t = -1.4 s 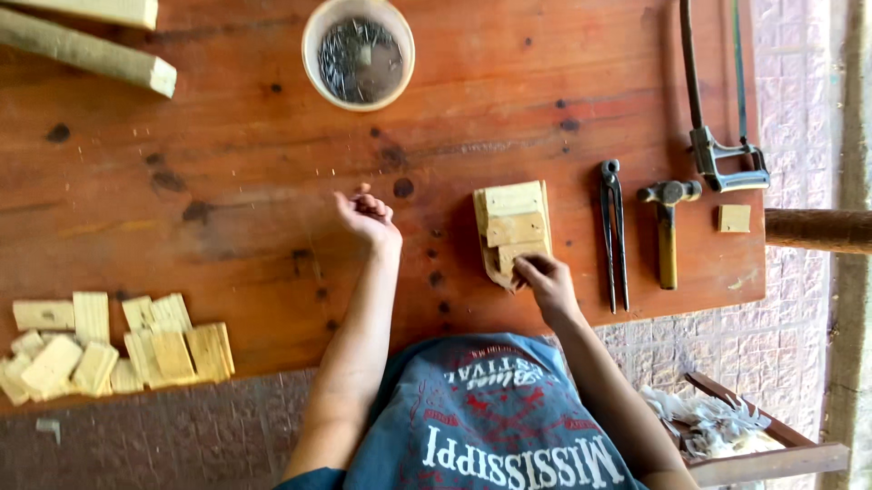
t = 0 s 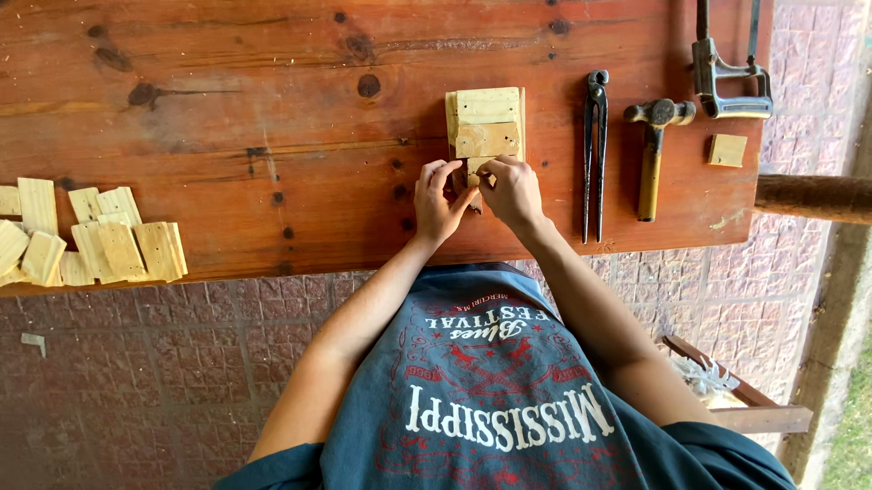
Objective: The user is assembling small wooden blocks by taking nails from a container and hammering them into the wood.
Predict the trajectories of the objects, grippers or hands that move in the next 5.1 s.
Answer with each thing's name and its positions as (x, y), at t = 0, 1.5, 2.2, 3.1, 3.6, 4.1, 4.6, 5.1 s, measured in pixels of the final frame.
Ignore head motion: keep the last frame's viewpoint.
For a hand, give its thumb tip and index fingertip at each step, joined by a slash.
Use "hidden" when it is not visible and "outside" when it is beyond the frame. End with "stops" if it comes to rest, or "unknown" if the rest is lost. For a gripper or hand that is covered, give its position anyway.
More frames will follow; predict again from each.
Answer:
ball-peen hammer with yellow handle: (654, 150) (654, 150) (651, 140) (518, 180) (509, 180) (506, 177) (501, 185) (500, 193)
left hand: (479, 186)/(459, 161) (478, 176)/(476, 173) (477, 172)/(476, 169) (476, 174)/(475, 172) (476, 176)/(475, 175) (482, 180)/(473, 171) (489, 188)/(463, 161) (486, 196)/(444, 157)
right hand: (484, 179)/(481, 176) (564, 190)/(527, 176) (628, 158)/(659, 157) (515, 206)/(533, 206) (507, 207)/(523, 204) (504, 201)/(523, 204) (501, 211)/(522, 210) (499, 216)/(521, 218)

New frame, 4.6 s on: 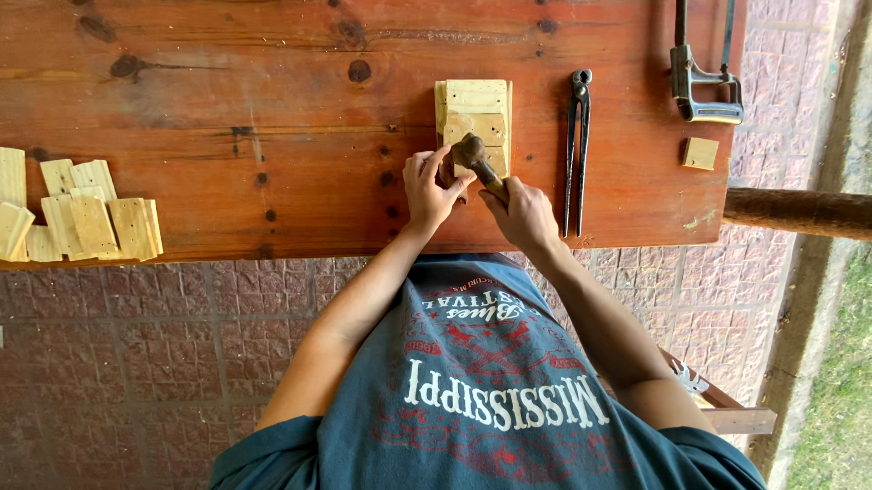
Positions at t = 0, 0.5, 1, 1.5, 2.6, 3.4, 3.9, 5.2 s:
ball-peen hammer with yellow handle: (485, 171) (483, 180) (537, 129) (496, 186) (535, 179) (500, 168) (566, 174) (646, 150)
left hand: (473, 176)/(448, 147) (470, 183)/(430, 142) (469, 182)/(439, 146) (468, 179)/(439, 142) (469, 173)/(467, 154) (469, 171)/(444, 137) (517, 188)/(520, 173) (502, 168)/(502, 156)
right hand: (484, 197)/(505, 197) (482, 203)/(504, 206) (518, 158)/(535, 170) (490, 207)/(507, 215) (522, 199)/(533, 208) (499, 197)/(519, 200) (559, 200)/(562, 194) (555, 153)/(556, 148)

